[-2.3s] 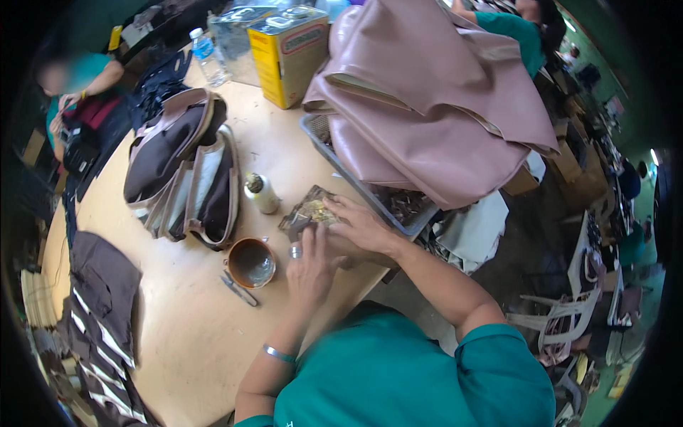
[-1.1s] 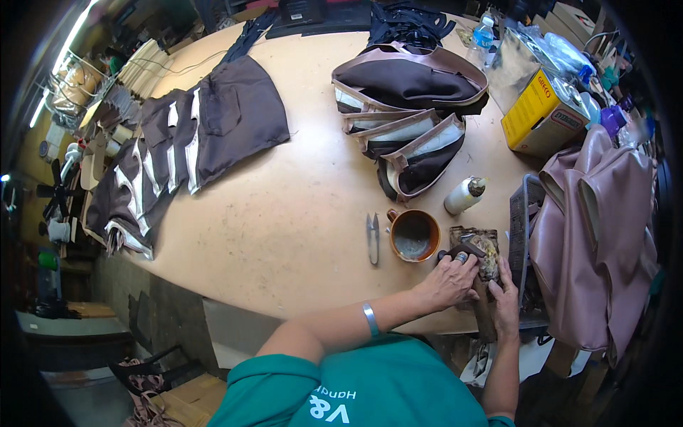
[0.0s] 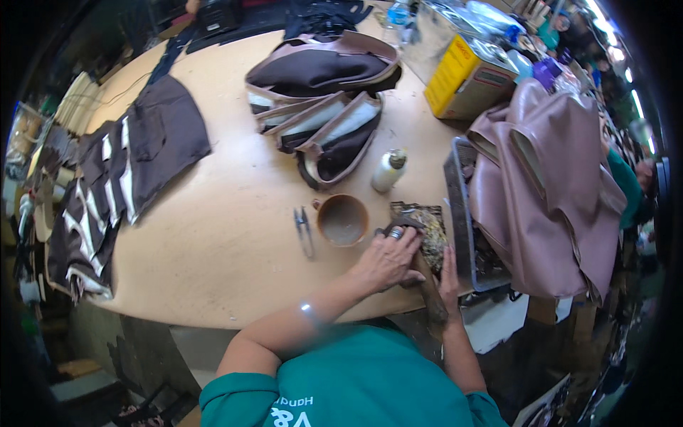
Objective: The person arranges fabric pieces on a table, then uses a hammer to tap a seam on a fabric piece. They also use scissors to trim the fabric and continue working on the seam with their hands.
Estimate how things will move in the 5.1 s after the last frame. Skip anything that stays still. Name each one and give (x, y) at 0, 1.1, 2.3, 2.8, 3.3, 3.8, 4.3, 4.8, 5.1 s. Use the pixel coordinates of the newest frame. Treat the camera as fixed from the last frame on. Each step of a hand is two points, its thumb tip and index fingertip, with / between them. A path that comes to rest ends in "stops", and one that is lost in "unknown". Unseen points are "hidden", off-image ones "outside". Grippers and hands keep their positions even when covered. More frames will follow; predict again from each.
wooden-handled hammer: (424, 275) (401, 269) stops
mottled stone block: (425, 233) (416, 243) (402, 231) stops
dark bag lining with pale trim: (81, 237) (81, 237) (98, 252) (84, 238) (82, 229) stops
left hand: (421, 277)/(420, 233) (371, 264)/(376, 249) (96, 251)/(91, 253) (102, 249)/(100, 246) (101, 234)/(100, 233) (100, 250)/(104, 246) (111, 227)/(113, 233) (124, 205)/(128, 205) (129, 204)/(132, 206)
right hand: (432, 270)/(448, 248) (435, 274)/(452, 259) (448, 299)/(464, 289) (435, 299)/(448, 286) (434, 289)/(456, 277) (282, 284)/(275, 262) (216, 248)/(199, 222) (185, 172)/(164, 157) (181, 171)/(161, 157)

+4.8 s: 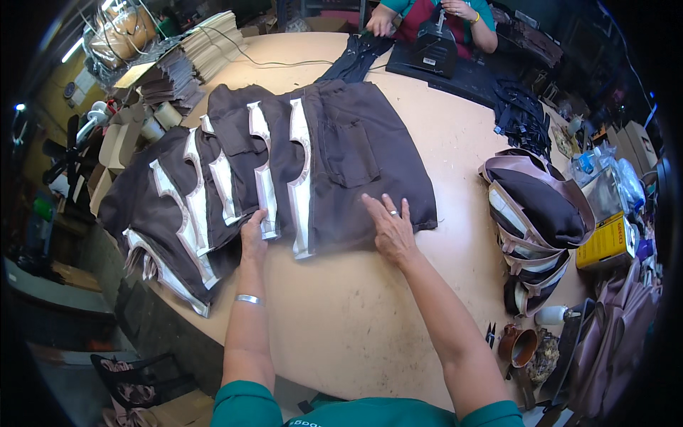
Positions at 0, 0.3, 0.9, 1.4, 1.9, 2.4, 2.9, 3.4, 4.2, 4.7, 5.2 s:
dark bag lining with pocket: (357, 162) (361, 168) (429, 223) (423, 231) stops
dark bag lining with pale trim: (277, 160) (283, 164) (362, 195) (354, 213) stops
dark bag lining with pale trim: (239, 171) (246, 166) (320, 174) (306, 191) stops
dark bag lining with pale trim: (212, 192) (216, 190) (273, 191) (262, 207) stops
dark bag lining with pale trim: (188, 213) (188, 213) (188, 213) (215, 201) (212, 206) (212, 206) (212, 206) (212, 206) (206, 200) (211, 184) (183, 136)
dark bag lining with pale trim: (160, 251) (160, 251) (160, 251) (160, 251) (160, 252) (169, 255) (168, 253) (169, 252) (157, 254) (170, 238) (138, 144)
left hand: (263, 208)/(266, 209) (272, 212)/(275, 216) (313, 255)/(319, 251) (208, 237)/(199, 231) (188, 275)/(171, 275) (183, 298)/(187, 291) (201, 279)/(180, 277) (188, 263)/(186, 254) (226, 279)/(213, 259) (230, 213)/(236, 207) (120, 101)/(103, 85)
right hand: (384, 226)/(367, 196) (380, 222)/(363, 194) (443, 289)/(439, 258) stops

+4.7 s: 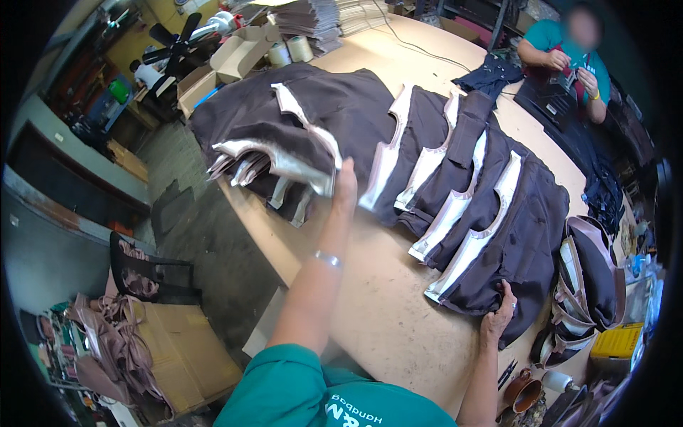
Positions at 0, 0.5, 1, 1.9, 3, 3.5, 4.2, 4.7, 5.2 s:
dark bag lining with pale trim: (341, 123) (381, 64) (528, 85) (543, 249) (522, 243) stops
dark bag lining with pale trim: (288, 149) (346, 45) (518, 70) (541, 235) (512, 223) stops
dark bag lining with pink trim: hidden hidden (333, 154) (333, 154) (320, 132) (368, 164) (276, 177) (374, 283) (402, 345)
left hand: (347, 156)/(352, 154) outside (474, 17)/(489, 6) (462, 297)/(462, 289) (284, 128)/(290, 115) (380, 235)/(389, 220) (337, 198)/(346, 187) (354, 226)/(356, 205) (448, 352)/(454, 338)
right hand: (497, 314)/(506, 282) (497, 312)/(506, 283) (493, 309)/(508, 285) (491, 262)/(529, 245) (480, 319)/(496, 300) (416, 280)/(438, 240) (421, 238)/(432, 215) (478, 345)/(493, 314) (451, 356)/(478, 330)

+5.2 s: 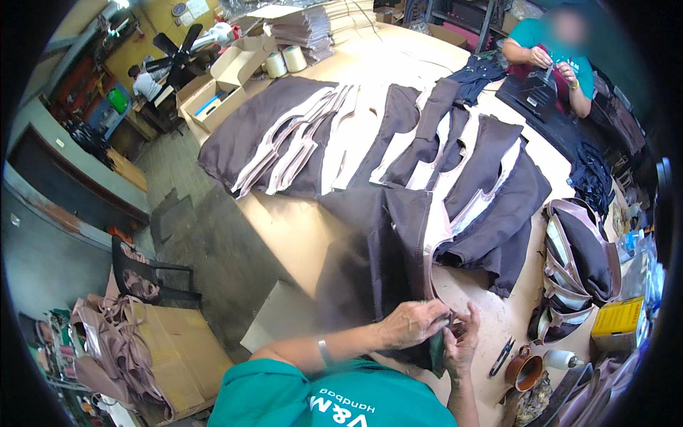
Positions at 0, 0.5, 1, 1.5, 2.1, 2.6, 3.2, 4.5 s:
black thread snips: (502, 357) (502, 357) (502, 357) (502, 357) (502, 357) (502, 357) (502, 357) (476, 360)
dark bag lining with pink trim: (384, 272) (388, 275) (391, 273) (415, 288) (465, 311) (460, 302) (478, 315) (458, 316)
left hand: (442, 324)/(446, 310) (448, 332)/(445, 311) (445, 314)/(444, 300) (436, 309)/(446, 291) (465, 356)/(469, 348) (459, 350)/(458, 347) (462, 354)/(462, 343) (478, 348)/(476, 348)
right hand: (446, 331)/(470, 303) (445, 331)/(462, 305) (448, 321)/(464, 294) (454, 321)/(471, 292) (474, 340)/(492, 308) (471, 347)/(481, 316) (484, 372)/(498, 358) (492, 360)/(468, 361)

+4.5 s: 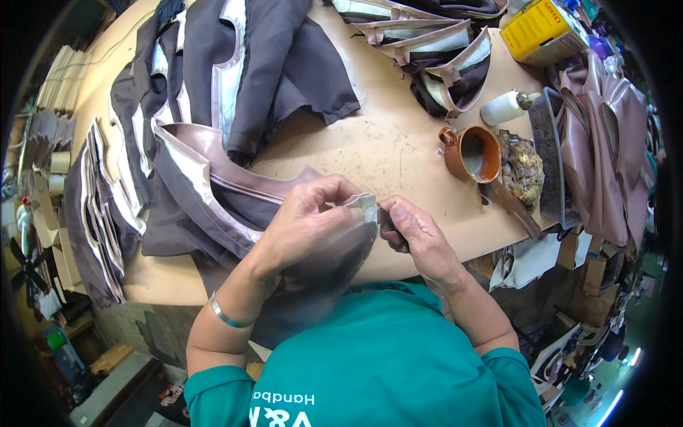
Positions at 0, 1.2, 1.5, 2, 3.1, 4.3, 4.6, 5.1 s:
black thread snips: (382, 217) (379, 219) (379, 219) (401, 193) (413, 175) stops
dark bag lining with pink trim: (256, 230) (259, 228) (260, 229) (243, 226) (240, 275) (232, 273) (233, 277) (236, 272)
left hand: (358, 210)/(362, 208) (365, 217)/(365, 219) (365, 226)/(367, 223) (339, 264)/(346, 238) outside (326, 319)/(326, 291) (333, 314)/(329, 294) (328, 303)/(329, 306)
right hand: (398, 202)/(375, 225) (383, 204)/(383, 234) (381, 208)/(381, 233) (404, 201)/(409, 172) (431, 247)/(427, 235) (344, 305)/(307, 252) (343, 306)/(303, 250) (344, 289)/(308, 240)

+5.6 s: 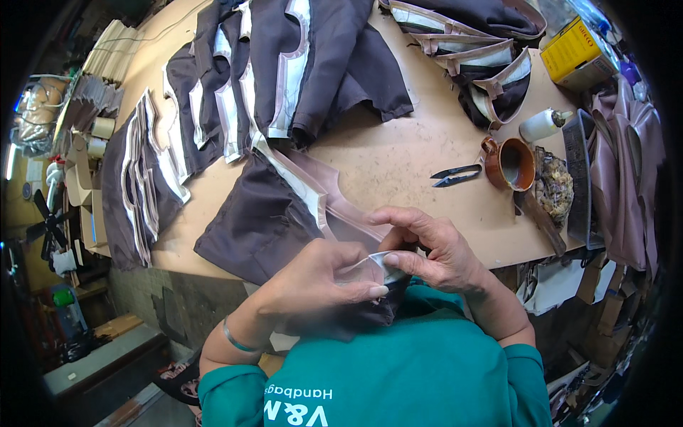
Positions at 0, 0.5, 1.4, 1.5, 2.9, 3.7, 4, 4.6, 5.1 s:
dark bag lining with pink trim: (291, 233) (291, 233) (297, 231) (296, 232) (300, 234) (303, 231) stops
left hand: (377, 282)/(366, 280) (366, 297)/(359, 284) (351, 279)/(346, 266) (349, 280)/(344, 268) (369, 290)/(368, 297) (366, 290)/(363, 299) (367, 284)/(363, 296) (372, 280)/(368, 293) (372, 273)/(367, 290)
right hand: (388, 264)/(370, 217) (387, 266)/(367, 228) (387, 270)/(375, 255) (386, 271)/(376, 258) (403, 280)/(387, 254) (391, 277)/(389, 270) (391, 281)/(388, 266) stops

